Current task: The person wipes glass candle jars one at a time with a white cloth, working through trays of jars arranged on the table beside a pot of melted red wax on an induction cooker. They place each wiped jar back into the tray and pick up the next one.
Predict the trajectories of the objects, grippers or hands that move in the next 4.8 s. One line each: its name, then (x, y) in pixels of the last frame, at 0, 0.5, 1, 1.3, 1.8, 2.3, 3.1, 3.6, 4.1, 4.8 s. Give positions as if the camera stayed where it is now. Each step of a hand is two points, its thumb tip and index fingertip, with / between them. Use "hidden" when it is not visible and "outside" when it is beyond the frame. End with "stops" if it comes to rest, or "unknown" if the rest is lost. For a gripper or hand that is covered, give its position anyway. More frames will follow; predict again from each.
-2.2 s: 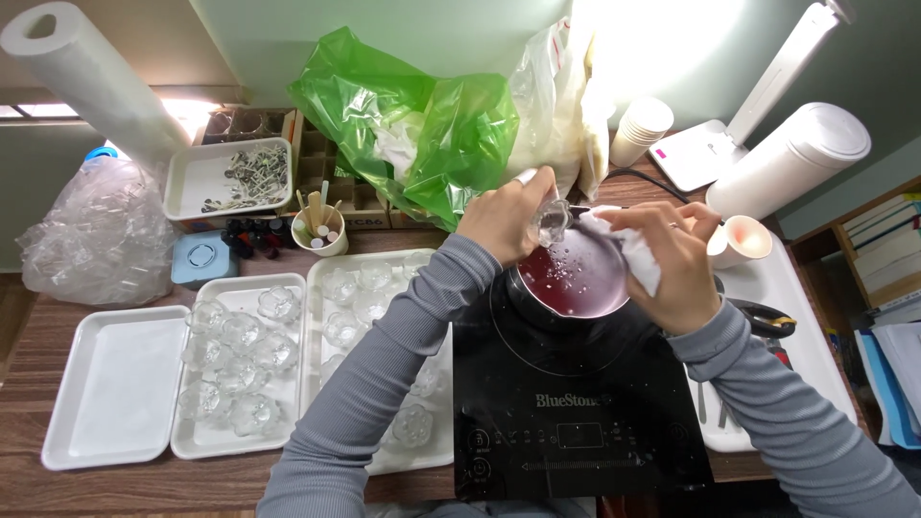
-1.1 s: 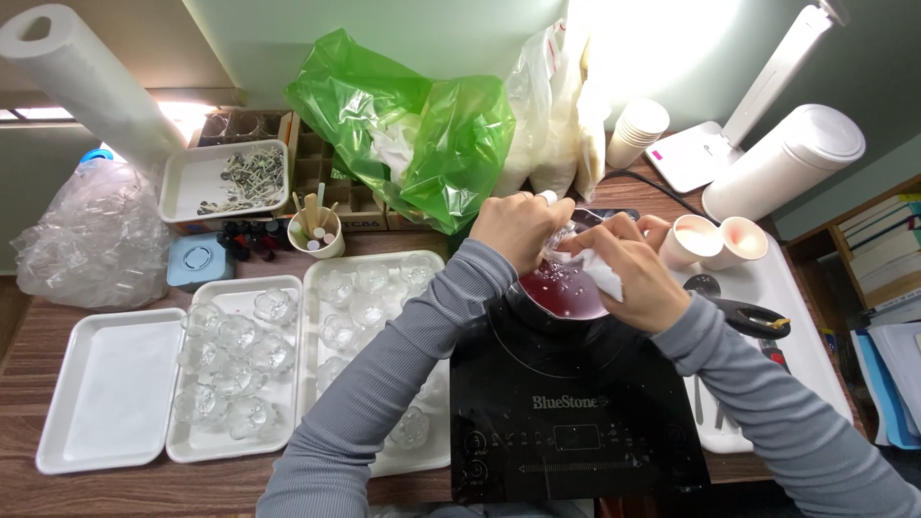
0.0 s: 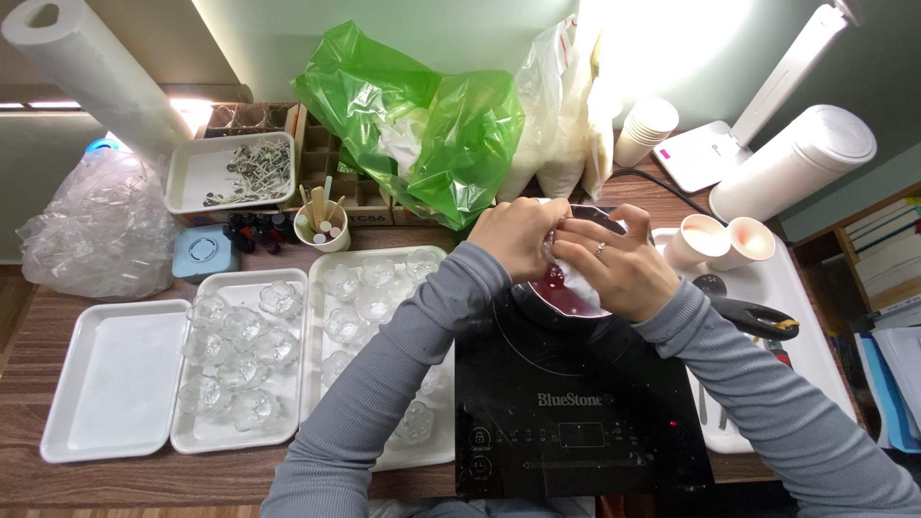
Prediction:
white cloth: (576, 276) (587, 277) (630, 243) (594, 243) (578, 273) (629, 237) (626, 230) (616, 234) (609, 234) (625, 226)
clear glass candle jar: (553, 242) (559, 245) (553, 219) (553, 229) (558, 239) (548, 221) stops
left hand: (549, 241)/(557, 222) (556, 232)/(560, 220) (540, 235)/(543, 191) (557, 252)/(553, 202) (550, 236)/(557, 217) (528, 216)/(543, 196) (527, 227)/(544, 193) (530, 228)/(544, 194) (532, 228)/(546, 197) (543, 241)/(540, 187)
right hand: (573, 257)/(554, 248) (587, 265)/(573, 255) (604, 251)/(616, 231) (587, 239)/(597, 231) (572, 261)/(563, 250) (606, 244)/(616, 222) (587, 244)/(616, 222) (583, 246)/(610, 223) (574, 251)/(607, 223) (587, 237)/(610, 213)

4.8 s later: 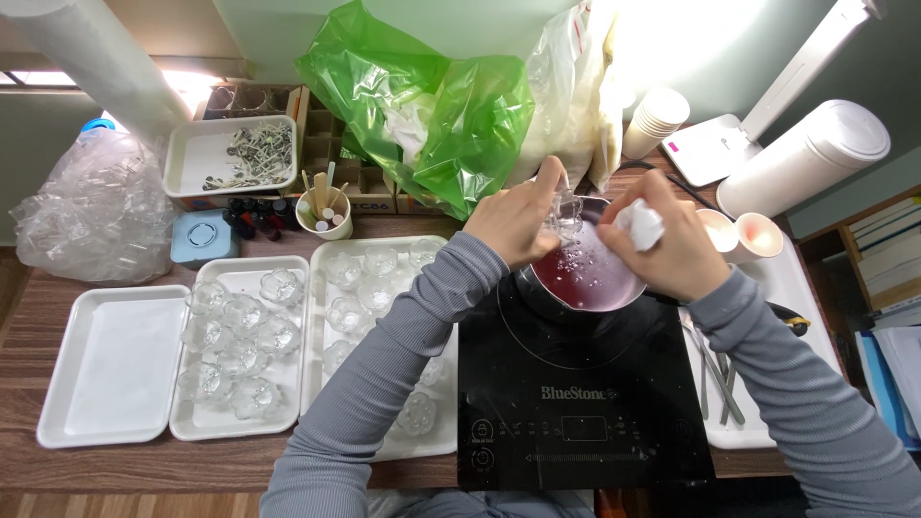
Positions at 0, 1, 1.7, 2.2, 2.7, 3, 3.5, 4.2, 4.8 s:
white cloth: (640, 224) (586, 271) (604, 283) (613, 251) (605, 263) (612, 269) (634, 262) (590, 261) (610, 264)
clear glass candle jar: (564, 214) (566, 234) (569, 228) (569, 223) (590, 225) (599, 226) (574, 203) (582, 215) (576, 234)
left hand: (553, 237)/(552, 182) (561, 226)/(565, 207) (550, 207)/(562, 200) (555, 214)/(569, 193) (573, 211)/(582, 196) (581, 210)/(588, 204) (569, 201)/(580, 179) (578, 224)/(593, 197) (563, 225)/(574, 209)
right hand: (601, 235)/(625, 211) (590, 255)/(578, 241) (613, 286)/(585, 256) (608, 237)/(615, 220) (590, 259)/(598, 236) (601, 256)/(606, 238) (618, 257)/(616, 247) (579, 249)/(578, 217) (604, 270)/(587, 256)

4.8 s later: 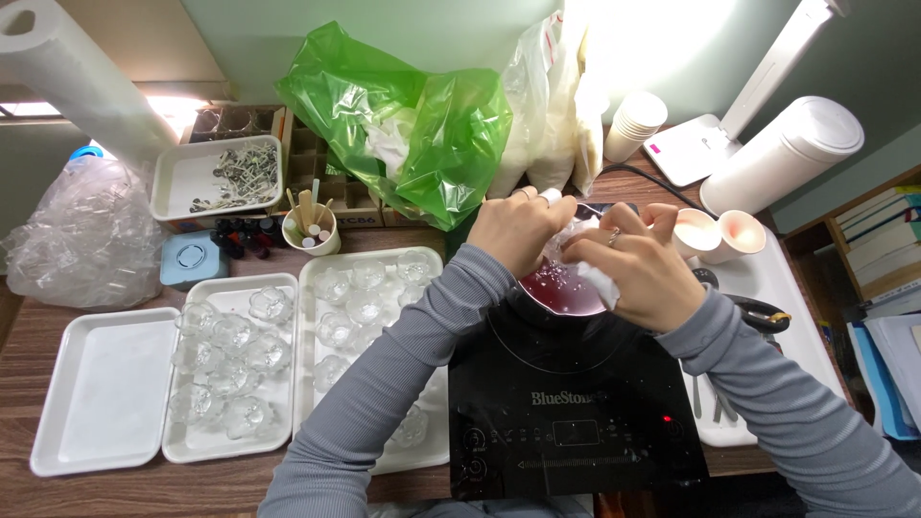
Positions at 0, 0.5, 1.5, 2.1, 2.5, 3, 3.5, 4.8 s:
white cloth: (593, 266) (613, 251) (460, 281) (274, 264) (284, 265) (293, 266) (279, 277) (273, 284)
clear glass candle jar: (558, 237) (544, 221) (435, 275) (232, 275) (256, 273) (260, 279) (238, 294) (238, 294)
left hand: (546, 229)/(555, 213) (534, 241)/(533, 195) (444, 305)/(416, 256) (226, 296)/(181, 274) (248, 289)/(213, 280) (254, 291)/(221, 283) (218, 371)/(202, 350) (247, 345)/(233, 337)
right hand: (588, 272)/(570, 259) (608, 254)/(578, 226) (453, 286)/(430, 269) (276, 271)/(258, 260) (283, 270)/(269, 263) (291, 268)/(281, 261) (279, 279)/(266, 274) (272, 289)/(258, 283)

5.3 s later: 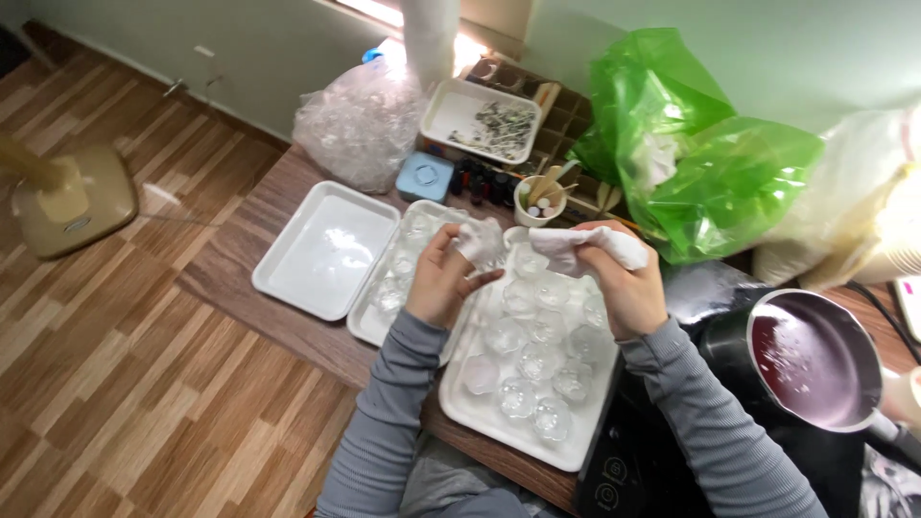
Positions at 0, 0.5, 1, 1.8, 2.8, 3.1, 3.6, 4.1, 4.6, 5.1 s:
white cloth: (593, 246) (911, 363) (903, 376) (892, 393) (897, 371) (898, 391) (907, 366) (864, 377) outside outside
clear glass candle jar: (481, 245) (729, 320) (858, 336) (864, 342) (857, 329) (860, 332) (850, 336) (853, 334) (835, 299) (855, 310)
left hand: (472, 251)/(472, 229) (723, 355)/(749, 292) (866, 355)/(888, 328) (869, 313)/(875, 306) (830, 312)/(867, 295) (838, 319)/(867, 303) (834, 325)/(847, 308) (837, 326)/(849, 308) (815, 299)/(838, 280) (888, 356)/(858, 291)
right hand: (582, 252)/(574, 236) (900, 334)/(886, 304) (894, 376)/(887, 340) (868, 377)/(868, 357) (874, 358)/(872, 322) (881, 375)/(877, 337) (892, 383)/(871, 364) (865, 383)/(851, 343) outside outside

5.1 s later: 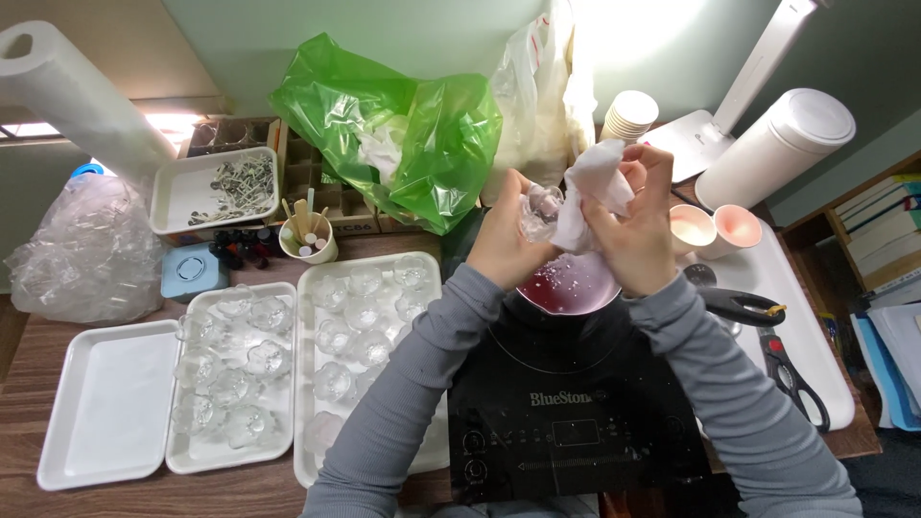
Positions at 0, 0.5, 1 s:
white cloth: (593, 187) (564, 210) (541, 223)
clear glass candle jar: (541, 213) (547, 224) (564, 262)
left hand: (577, 238)/(537, 196) (570, 238)/(534, 204) (563, 292)/(569, 251)
right hand: (583, 203)/(617, 155) (572, 219)/(567, 207) (566, 232)/(561, 209)

